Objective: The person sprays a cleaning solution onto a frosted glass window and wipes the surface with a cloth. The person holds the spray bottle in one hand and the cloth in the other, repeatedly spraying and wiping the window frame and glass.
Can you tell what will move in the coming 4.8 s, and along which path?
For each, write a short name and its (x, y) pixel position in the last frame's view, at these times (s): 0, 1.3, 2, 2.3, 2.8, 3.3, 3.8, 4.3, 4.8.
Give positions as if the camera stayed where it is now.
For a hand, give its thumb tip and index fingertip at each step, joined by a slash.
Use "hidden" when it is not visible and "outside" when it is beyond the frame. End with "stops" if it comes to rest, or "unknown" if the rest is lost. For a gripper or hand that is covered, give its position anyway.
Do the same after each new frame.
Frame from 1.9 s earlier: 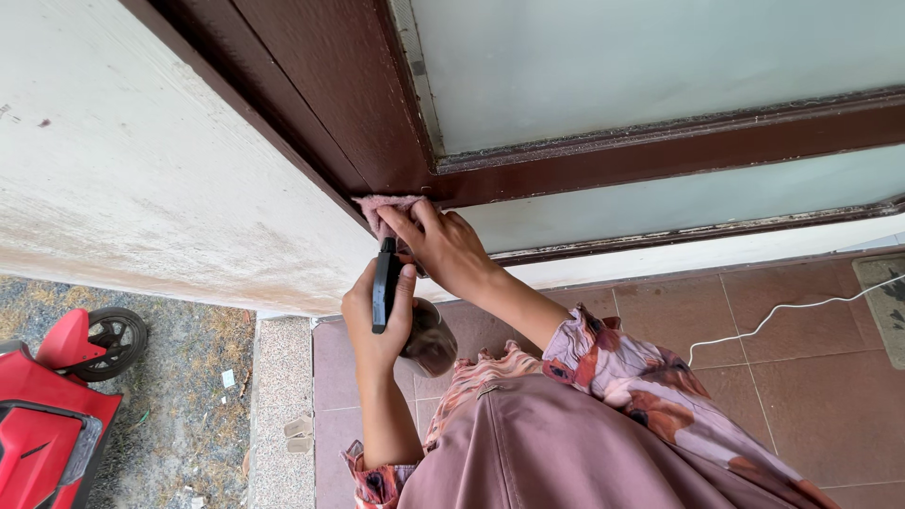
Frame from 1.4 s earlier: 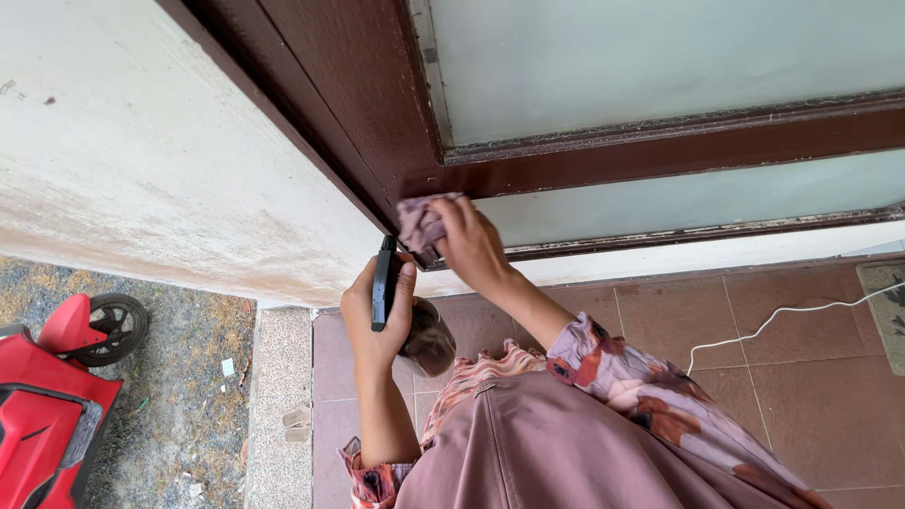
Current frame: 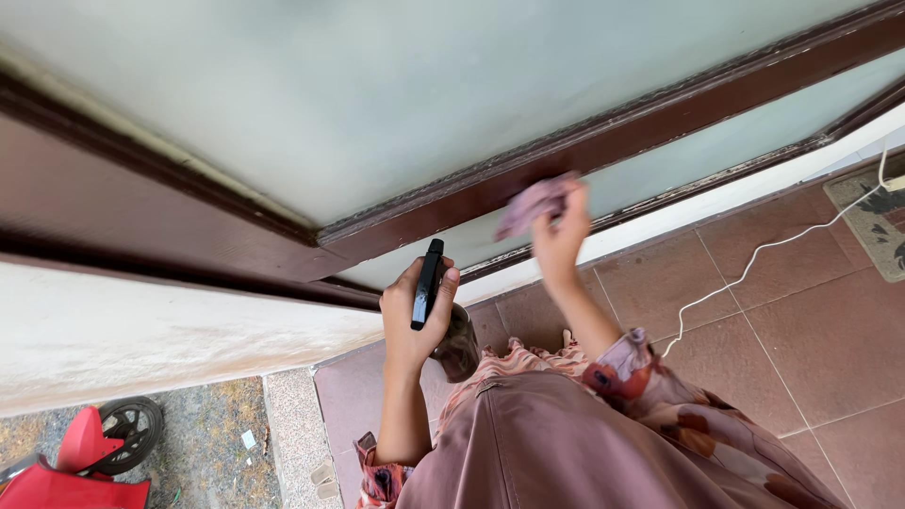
brown spray bottle with black nozzle: (444, 320) (579, 277) (630, 279) (653, 276) (660, 271) (656, 277) (631, 284) (549, 304) (483, 337)
pink cleaning cloth: (536, 204) (649, 176) (667, 181) (711, 157) (650, 178) (744, 138) (774, 119) (561, 206) (550, 214)
left hand: (456, 266)/(446, 269) (601, 227)/(586, 228) (657, 233)/(637, 231) (682, 231)/(659, 228) (687, 225)/(663, 220) (680, 231)/(658, 229) (654, 239)/(635, 236) (568, 260)/(552, 256) (498, 295)/(488, 291)
right hand: (547, 204)/(551, 187) (649, 167)/(636, 176) (657, 197)/(673, 172) (704, 164)/(725, 141) (638, 188)/(671, 161) (727, 145)/(777, 125) (761, 125)/(800, 101) (553, 214)/(547, 220) (535, 225)/(559, 199)

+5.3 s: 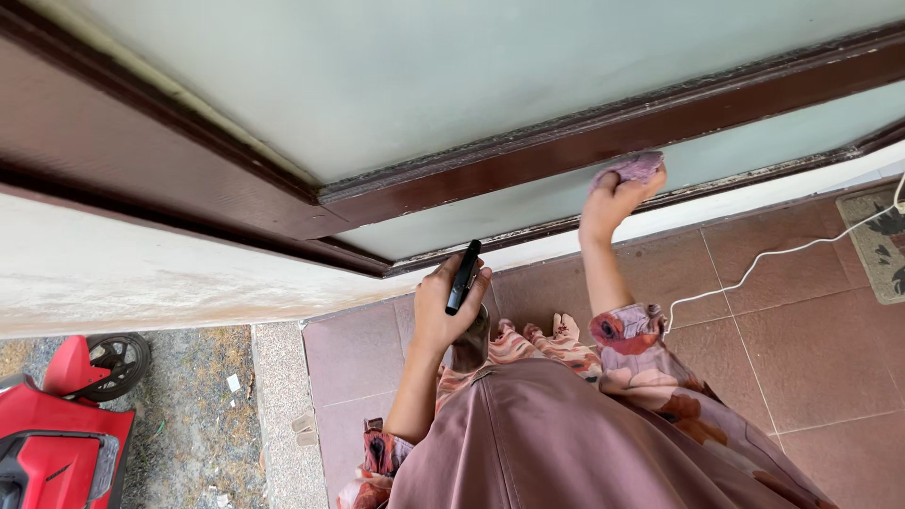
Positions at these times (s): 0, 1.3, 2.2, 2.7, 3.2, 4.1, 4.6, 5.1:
brown spray bottle with black nozzle: (467, 312) (411, 324) (372, 335) (381, 329) (407, 323) (496, 297) (572, 274) (587, 274)
pink cleaning cloth: (631, 168) (515, 198) (391, 229) (478, 203) (469, 219) (600, 194) (632, 185) (730, 167)
left hand: (487, 270)/(476, 265) (428, 279)/(420, 275) (381, 291)/(375, 288) (393, 285)/(387, 280) (421, 279)/(414, 273) (520, 253)/(505, 248) (603, 235)/(585, 229) (613, 253)/(600, 239)
right hand: (613, 178)/(655, 153) (506, 201)/(538, 182) (393, 236)/(396, 212) (476, 210)/(489, 190) (458, 217)/(470, 208) (593, 194)/(610, 181) (623, 193)/(651, 172) (716, 173)/(743, 158)

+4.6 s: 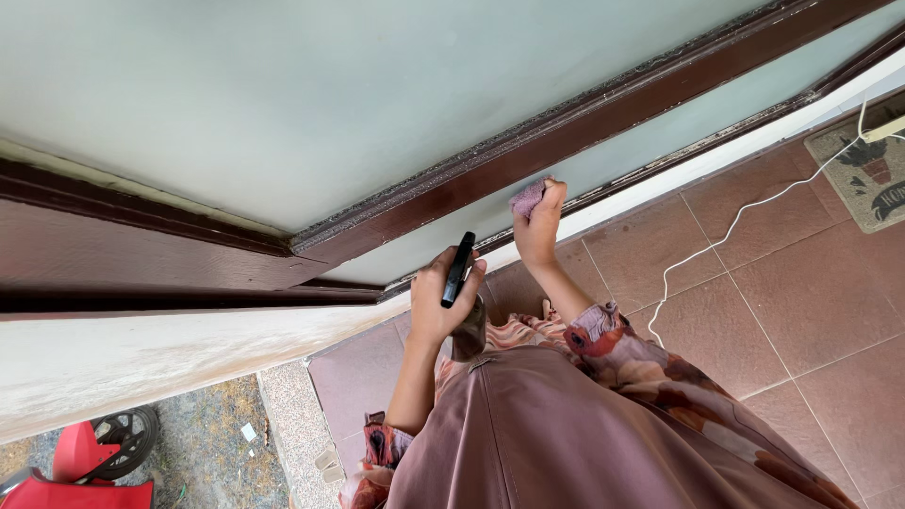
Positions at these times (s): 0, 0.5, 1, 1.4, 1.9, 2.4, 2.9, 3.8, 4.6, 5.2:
brown spray bottle with black nozzle: (464, 304) (491, 295) (503, 291) (483, 292) (473, 302) (453, 322) (421, 321) (389, 319) (374, 325) (366, 332)
pink cleaning cloth: (529, 197) (621, 159) (548, 207) (601, 177) (484, 238) (513, 225) (510, 234) (439, 245) (394, 259) (395, 255)
left hand: (482, 262)/(471, 257) (510, 272)/(501, 258) (519, 273)/(516, 251) (495, 276)/(496, 260) (484, 285)/(475, 267) (460, 302)/(451, 287) (427, 300)/(418, 286) (392, 300)/(387, 283) (375, 305)/(370, 289) (368, 312)/(362, 295)
right hand: (524, 204)/(541, 181) (610, 167)/(629, 150) (545, 212)/(554, 193) (590, 186)/(617, 161) (485, 241)/(497, 224) (510, 221)/(522, 210) (510, 229)/(526, 215) (442, 245)/(455, 228) (394, 260)/(407, 241) (396, 260)/(407, 240)

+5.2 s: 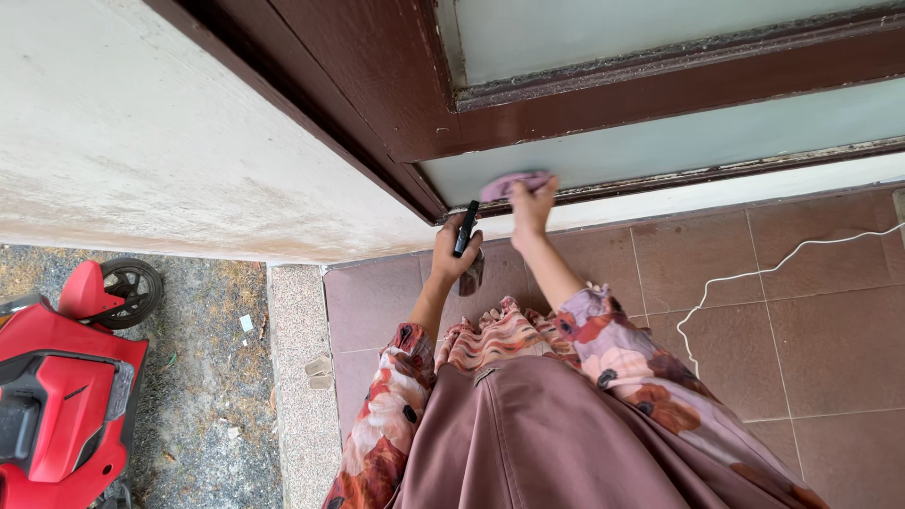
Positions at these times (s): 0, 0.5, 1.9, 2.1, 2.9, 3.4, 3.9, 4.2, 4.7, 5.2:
brown spray bottle with black nozzle: (468, 253) (478, 251) (504, 246) (512, 248) (533, 240) (536, 232) (538, 224) (550, 209) (578, 175) (625, 142)
pink cleaning cloth: (513, 184) (604, 196) (660, 171) (636, 163) (588, 167) (726, 117) (816, 97) (632, 96) outside outside
left hand: (479, 233)/(475, 214) (490, 232)/(486, 213) (512, 227)/(512, 207) (524, 230)/(524, 212) (547, 221)/(552, 200) (558, 210)/(559, 191) (550, 206)/(560, 180) (558, 191)/(575, 160) (584, 146)/(603, 115) (647, 118)/(661, 69)
right hand: (513, 189)/(531, 171) (612, 182)/(629, 186) (661, 162)/(685, 157) (627, 170)/(655, 150) (590, 174)/(610, 153) (713, 123)/(752, 102) (801, 98)/(853, 77) (617, 108)/(641, 87) outside outside

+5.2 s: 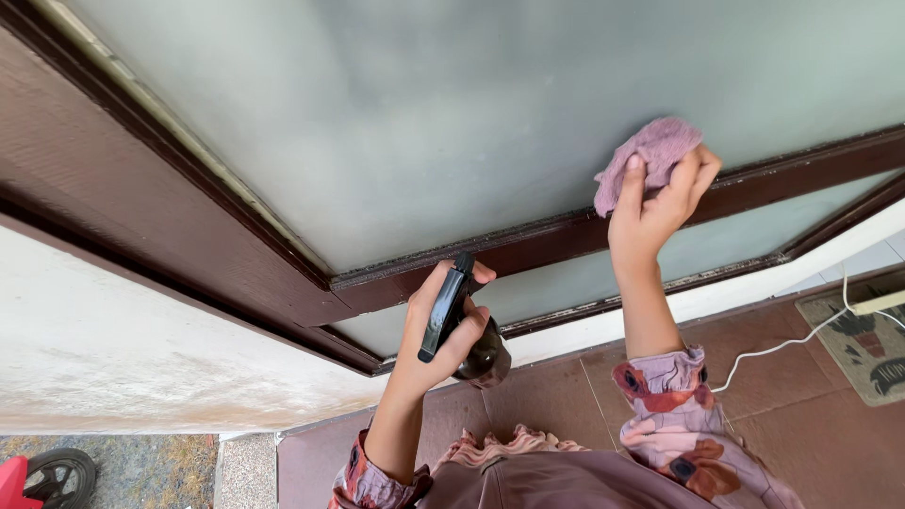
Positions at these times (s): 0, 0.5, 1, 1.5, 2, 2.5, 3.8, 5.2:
brown spray bottle with black nozzle: (467, 332) (432, 321) (398, 328) (392, 333) (360, 348) (318, 371) (375, 352) (535, 327)
pink cleaning cloth: (646, 160) (564, 185) (415, 219) (436, 176) (414, 137) (400, 197) (557, 214) (720, 183)
left hand: (481, 312)/(480, 280) (447, 282)/(447, 272) (415, 291)/(410, 271) (407, 293)/(403, 276) (369, 306)/(365, 290) (327, 331)/(325, 315) (389, 311)/(388, 297) (547, 292)/(542, 277)
right hand: (631, 159)/(665, 136) (566, 198)/(577, 169) (432, 235)/(426, 223) (440, 197)/(433, 182) (421, 160)/(410, 151) (403, 209)/(402, 215) (565, 230)/(557, 221) (694, 202)/(737, 178)

